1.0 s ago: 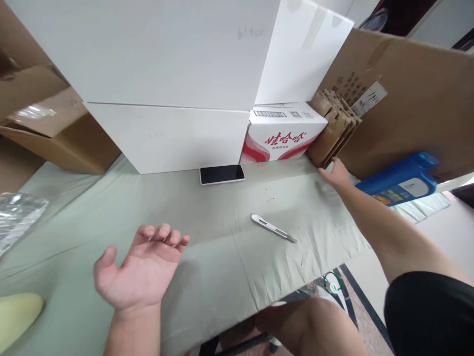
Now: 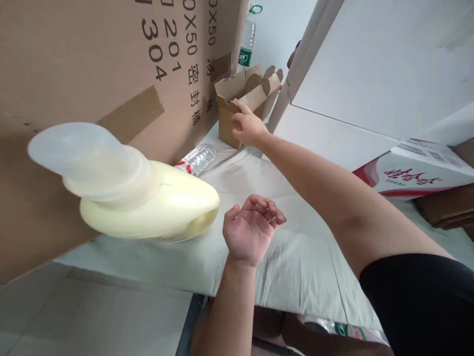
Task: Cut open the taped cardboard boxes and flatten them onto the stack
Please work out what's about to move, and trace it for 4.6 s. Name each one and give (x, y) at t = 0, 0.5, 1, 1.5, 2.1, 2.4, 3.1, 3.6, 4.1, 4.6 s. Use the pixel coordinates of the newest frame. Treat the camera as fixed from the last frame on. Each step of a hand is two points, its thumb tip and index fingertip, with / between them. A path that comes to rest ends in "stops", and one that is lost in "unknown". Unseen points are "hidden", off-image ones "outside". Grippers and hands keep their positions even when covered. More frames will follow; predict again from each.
small taped brown cardboard box: (238, 107) (258, 154) (329, 242) (353, 245) (341, 247) (331, 245) (344, 220) (371, 233) (359, 232) (360, 232)
white utility knife: (373, 253) (373, 253) (373, 253) (373, 253) (373, 253) (373, 253) (373, 253) (373, 253) (373, 253) (389, 250)
left hand: (241, 202)/(263, 212) (249, 214)/(261, 220) (295, 207)/(300, 200) (330, 212)/(312, 211) (313, 217)/(325, 215) (307, 217)/(319, 211) unknown
right hand: (234, 131)/(227, 123) (296, 186)/(280, 180) (406, 309)/(403, 318) (414, 306)/outside (403, 311)/(406, 278) (400, 281)/(378, 251) (436, 309)/(391, 253) (438, 303)/(419, 267) (392, 275)/(386, 255) (393, 266)/(388, 263)

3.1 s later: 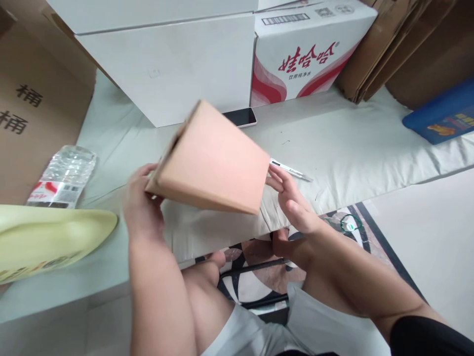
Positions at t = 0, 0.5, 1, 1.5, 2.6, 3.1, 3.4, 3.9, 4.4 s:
small taped brown cardboard box: (213, 161) (249, 160) (230, 169) (215, 184) (199, 211) (203, 215) (214, 218) (237, 213) hidden
white utility knife: (290, 170) (290, 170) (290, 170) (293, 161) (312, 247) (325, 249) (345, 268) (376, 284) (317, 180)
right hand: (285, 203)/(264, 169) (289, 197)/(275, 172) (277, 187)/(268, 172) (298, 173)/(297, 172) (270, 212)/(260, 210) (274, 218)/(272, 221) (283, 226)/(281, 224) (306, 228)/(297, 237) (300, 169)/(298, 162)

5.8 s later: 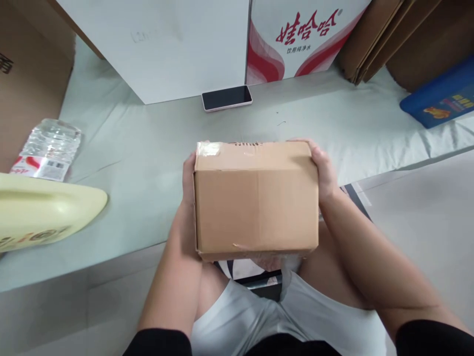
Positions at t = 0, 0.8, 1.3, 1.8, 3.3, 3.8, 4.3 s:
small taped brown cardboard box: (256, 200) (257, 196) (224, 156) (239, 165) (220, 190) outside outside
left hand: (199, 146)/(211, 142) (214, 167)/(217, 151) (151, 143)/(175, 144) (170, 144)/(189, 150) unknown
right hand: (312, 146)/(284, 150) (314, 136)/(306, 130) (278, 161)/(280, 138) (287, 150)/(292, 139) (289, 163)/(282, 164) outside outside

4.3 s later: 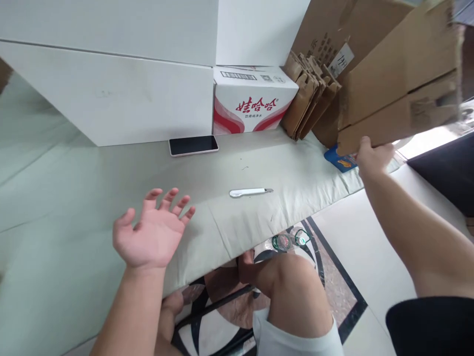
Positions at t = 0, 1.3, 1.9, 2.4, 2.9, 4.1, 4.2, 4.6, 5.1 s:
small taped brown cardboard box: (400, 84) (322, 103) (314, 92) hidden hidden hidden hidden hidden hidden
small taped brown cardboard box: (4, 74) (4, 74) (4, 74) (4, 74) (4, 74) (165, 240) (160, 239) (161, 215) (167, 199)
left hand: (134, 204)/(158, 195) (162, 197)/(178, 194) (97, 218)/(134, 203) outside/(40, 244) unknown
right hand: (362, 141)/(359, 145) (309, 125)/(309, 123) (295, 120)/(291, 119) unknown

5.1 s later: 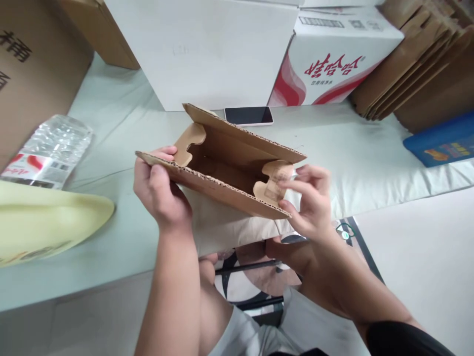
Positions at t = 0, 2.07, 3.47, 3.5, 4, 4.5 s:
small taped brown cardboard box: (226, 163) (245, 132) (246, 169) (247, 169) (243, 165) (245, 162)
white utility knife: (304, 173) (304, 173) (299, 172) (299, 172) (356, 155) (352, 178)
left hand: (152, 164)/(172, 163) (197, 153)/(228, 164) (248, 184)/(247, 164) stops
right hand: (279, 198)/(278, 182) (285, 206)/(296, 161) (303, 179)/(299, 162) (304, 179)/(300, 163) (336, 167)/(331, 161) unknown

